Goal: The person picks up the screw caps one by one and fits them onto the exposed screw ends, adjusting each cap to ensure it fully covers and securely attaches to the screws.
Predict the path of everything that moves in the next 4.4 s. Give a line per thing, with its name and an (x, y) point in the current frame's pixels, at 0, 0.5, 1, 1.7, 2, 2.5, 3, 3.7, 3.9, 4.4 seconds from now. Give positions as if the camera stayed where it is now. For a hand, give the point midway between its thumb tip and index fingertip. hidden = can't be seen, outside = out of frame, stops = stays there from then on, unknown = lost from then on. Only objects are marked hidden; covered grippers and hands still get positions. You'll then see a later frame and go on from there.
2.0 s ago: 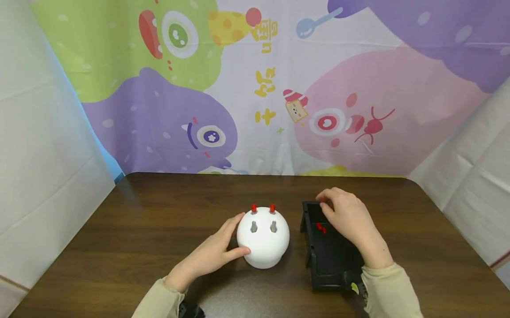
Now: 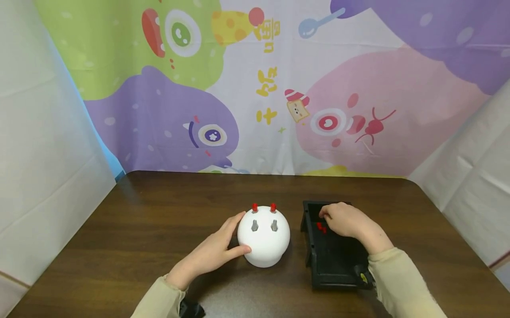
right hand: (316, 214) (316, 217) (312, 222) (313, 228) (314, 225) (318, 222) (322, 220) (322, 218) (320, 218) (316, 218)

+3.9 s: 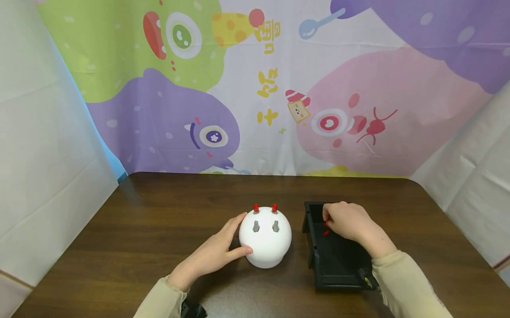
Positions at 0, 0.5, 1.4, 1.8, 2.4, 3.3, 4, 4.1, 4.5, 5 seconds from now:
red screw cap: (326, 223) (325, 222) (321, 222) (315, 220) (302, 216) (283, 214) (274, 215) (273, 215) (267, 215) (264, 214)
right hand: (322, 219) (318, 218) (312, 216) (309, 217) (296, 215) (278, 210) (270, 210) (269, 210) (264, 210) (261, 211)

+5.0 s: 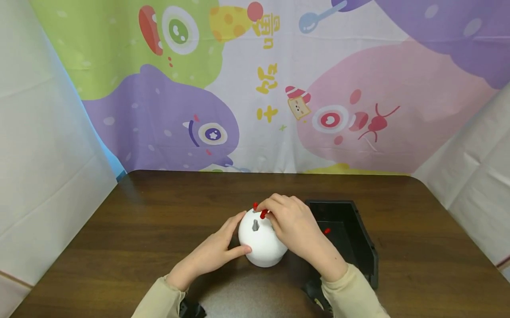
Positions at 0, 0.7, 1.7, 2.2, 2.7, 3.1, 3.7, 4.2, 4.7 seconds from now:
red screw cap: (264, 214) (258, 217) (255, 220) (255, 220) (255, 220) (255, 222) stops
right hand: (260, 210) (256, 213) (253, 215) (253, 215) (252, 216) (251, 216) (252, 217) (253, 219) (254, 221)

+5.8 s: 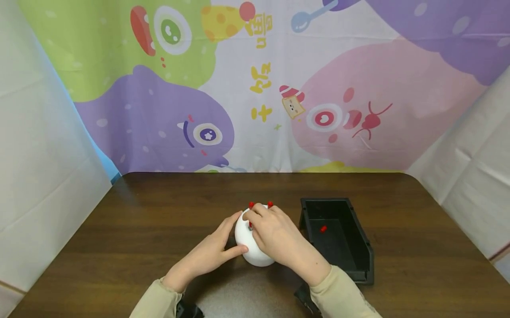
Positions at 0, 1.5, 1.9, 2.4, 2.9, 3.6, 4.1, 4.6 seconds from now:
right hand: (247, 219) (275, 203) (293, 199) (309, 199) (313, 202) (315, 219) (314, 224) unknown

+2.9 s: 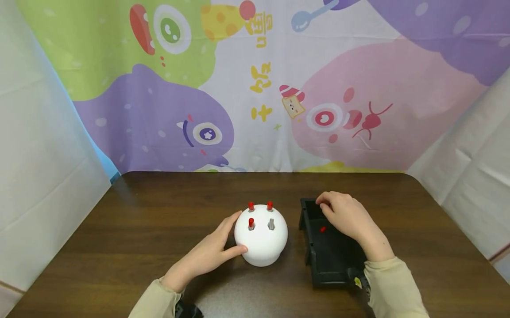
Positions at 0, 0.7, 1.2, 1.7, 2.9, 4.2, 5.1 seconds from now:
red screw cap: (323, 230) (323, 230) hidden hidden (321, 229) (307, 214) (289, 215)
right hand: (313, 202) (314, 219) (314, 224) unknown

